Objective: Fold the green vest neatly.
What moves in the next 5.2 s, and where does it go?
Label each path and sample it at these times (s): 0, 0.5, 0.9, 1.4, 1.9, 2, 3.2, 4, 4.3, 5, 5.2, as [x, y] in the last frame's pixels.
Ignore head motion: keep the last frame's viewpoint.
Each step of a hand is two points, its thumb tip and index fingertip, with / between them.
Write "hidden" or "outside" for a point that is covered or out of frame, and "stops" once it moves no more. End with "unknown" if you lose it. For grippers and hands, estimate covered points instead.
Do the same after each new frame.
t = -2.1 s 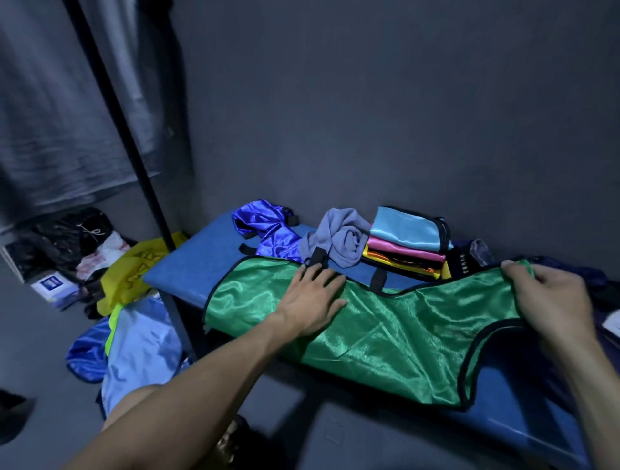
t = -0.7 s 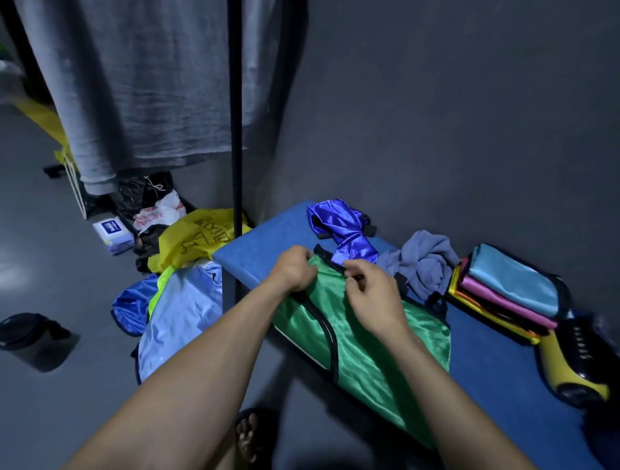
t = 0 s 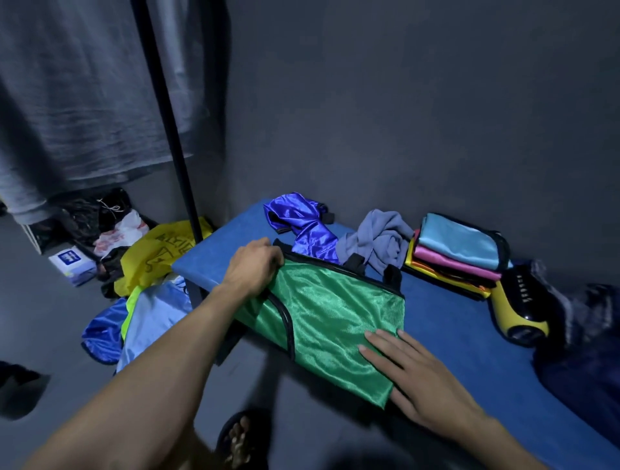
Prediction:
green satin vest: [334, 320] [351, 267] [341, 240] [463, 273] [505, 221] [510, 216] [434, 382] [433, 383] [433, 384] [440, 383] [443, 387]
left hand: [272, 261]/[279, 262] [365, 297]/[361, 261] [377, 179]/[349, 190] [454, 121]/[433, 157] [466, 131]/[474, 143] [450, 150]/[460, 155] [463, 313]/[462, 306] [470, 318]/[477, 314] [470, 316]/[474, 318] [484, 309]/[483, 312] [488, 307]/[483, 310]
right hand: [391, 384]/[363, 343] [377, 261]/[389, 280] [390, 240]/[389, 225] [617, 216]/[595, 217] [609, 180]/[611, 184] [606, 198]/[614, 200] [482, 466]/[477, 452] [483, 460]/[475, 436] [484, 459]/[476, 434] [492, 468]/[479, 440] outside/[487, 444]

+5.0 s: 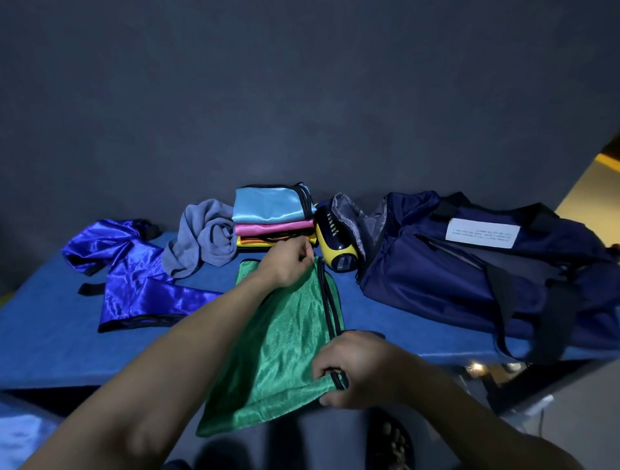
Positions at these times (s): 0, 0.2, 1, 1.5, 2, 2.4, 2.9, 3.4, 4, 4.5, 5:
green satin vest: [279, 344] [282, 346] [286, 344] [286, 344] [298, 346] [294, 341] [276, 336] [276, 326] [280, 314] [282, 301] [261, 306]
left hand: [309, 255]/[309, 259] [310, 252]/[308, 256] [320, 263]/[316, 251] [323, 256]/[320, 256] [324, 260]/[319, 258] [328, 265]/[321, 259] [213, 332]/[244, 327] [237, 363]/[241, 343] [233, 320]/[234, 332] [235, 294]/[221, 315] [220, 299]/[209, 320]
right hand: [318, 397]/[311, 377] [323, 399]/[315, 377] [339, 379]/[343, 367] [329, 390]/[328, 373] [334, 395]/[335, 380] [329, 384]/[333, 375] [323, 348]/[331, 341] [330, 318]/[339, 323] [323, 314]/[321, 279] [319, 261]/[322, 242] [276, 311]/[270, 285]

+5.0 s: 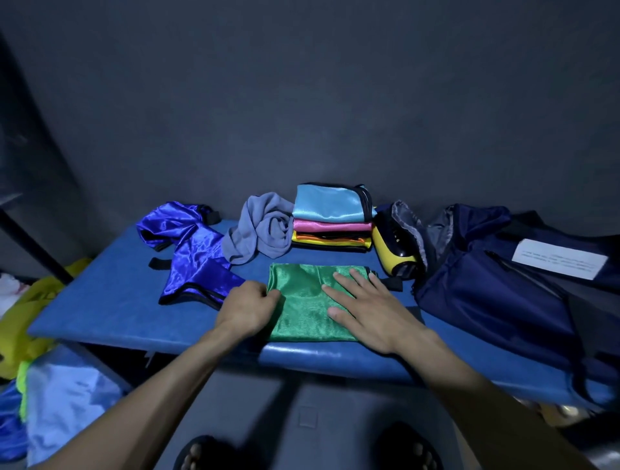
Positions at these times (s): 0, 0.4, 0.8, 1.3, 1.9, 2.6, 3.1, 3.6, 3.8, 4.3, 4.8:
green satin vest: [315, 302] [320, 302] [321, 299] [335, 327] [330, 318] [317, 326] [323, 325] [323, 324] [325, 326] [323, 330] [325, 333]
left hand: [275, 290]/[263, 308] [317, 354]/[311, 298] [302, 331]/[300, 299] [344, 334]/[329, 323] [321, 253]/[332, 255] [299, 293]/[291, 295] [301, 260]/[275, 266] [303, 261]/[288, 265] [302, 265]/[281, 268] [288, 274]/[294, 260] [283, 287]/[295, 287]
right hand: [332, 310]/[324, 283] [326, 342]/[325, 288] [365, 336]/[347, 313] [346, 328]/[346, 334] [402, 244]/[339, 269] [337, 287]/[344, 282] [322, 258]/[353, 262] [328, 257]/[329, 252] [331, 258]/[330, 252] [335, 286]/[328, 280] [329, 274]/[336, 292]

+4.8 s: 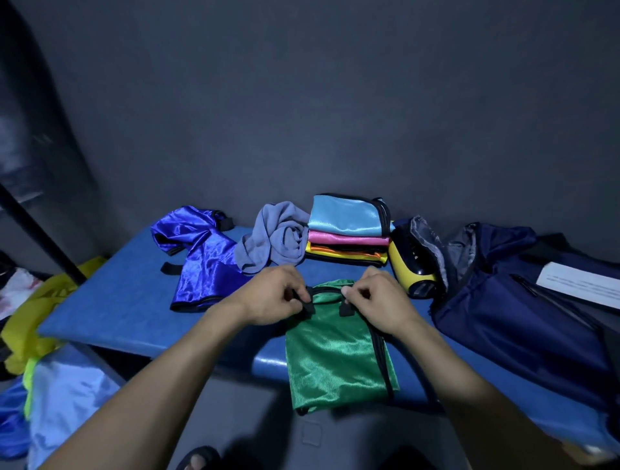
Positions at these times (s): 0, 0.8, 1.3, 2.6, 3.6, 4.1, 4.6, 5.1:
green satin vest: [337, 351] [336, 349] [336, 347] [325, 329] [329, 338] [327, 336] [329, 335] [339, 298]
left hand: [296, 300]/[308, 301] [306, 307]/[314, 282] [306, 305]/[308, 280] [300, 322]/[295, 306] [302, 390]/[300, 339] [292, 367]/[300, 344] [323, 320]/[307, 319] [329, 268]/[323, 272]
right hand: [344, 289]/[350, 308] [335, 291]/[331, 278] [349, 306]/[347, 286] [354, 334]/[357, 318] [335, 398]/[358, 351] [368, 355]/[350, 344] [348, 352]/[358, 330] [341, 283]/[346, 290]

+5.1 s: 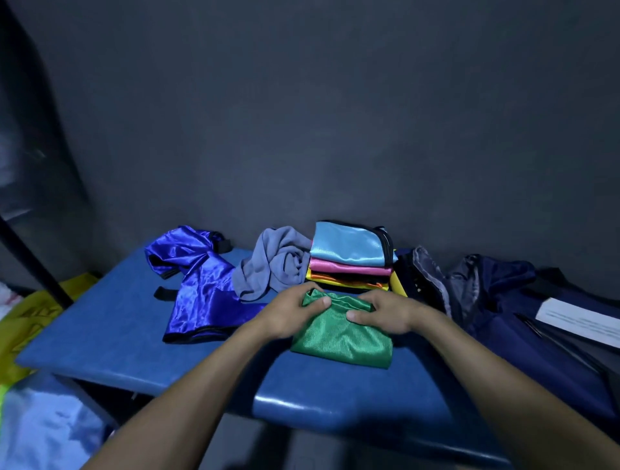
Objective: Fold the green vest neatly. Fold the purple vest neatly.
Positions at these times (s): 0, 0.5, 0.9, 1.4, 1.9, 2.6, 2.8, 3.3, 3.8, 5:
green satin vest: [342, 332] [331, 318] [333, 312] [361, 318] stops
purple satin vest: [203, 286] [203, 286] [203, 286] [205, 265] [205, 290] [217, 297] [194, 311] [200, 335] [242, 295] [294, 344]
left hand: [332, 300]/[326, 303] [326, 277]/[314, 299] [328, 303]/[325, 294] [249, 324]/[242, 293] [202, 329]/[203, 322] [197, 225]/[202, 227] [163, 115]/[182, 140] outside unknown
right hand: [343, 315]/[348, 322] [338, 331]/[336, 311] [341, 315]/[342, 305] [312, 317]/[312, 293] [238, 358]/[242, 329] [194, 197]/[191, 201] [187, 216]/[192, 199] outside unknown

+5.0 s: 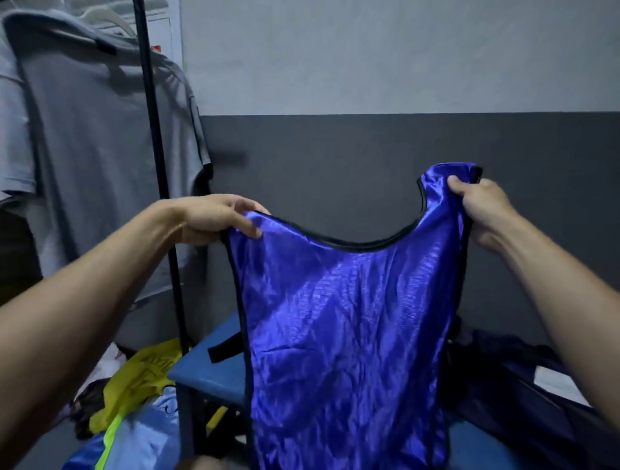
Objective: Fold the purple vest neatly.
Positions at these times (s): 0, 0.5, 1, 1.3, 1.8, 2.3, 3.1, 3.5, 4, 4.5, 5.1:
purple satin vest: [349, 339] [360, 354] [346, 356] [349, 345] [334, 337] [346, 352] [335, 346] [339, 347] [346, 338] [364, 339] [326, 339]
left hand: [259, 239]/[272, 231] [273, 241]/[273, 254] [284, 204]/[258, 217] [279, 197]/[267, 220] [278, 193]/[269, 216] [302, 216]/[285, 227] [344, 208]/[351, 233] [338, 206]/[357, 235] [360, 252]/[339, 208] [372, 218]/[370, 220] [348, 217]/[331, 229]
right hand: [446, 177]/[443, 185] [441, 182]/[437, 192] [430, 213]/[436, 236] [438, 214]/[448, 229] [452, 228]/[453, 244] [407, 229]/[410, 237] [328, 222]/[342, 238] [348, 234]/[338, 224] [379, 220]/[345, 217] [402, 224]/[388, 227] [351, 220]/[347, 220]

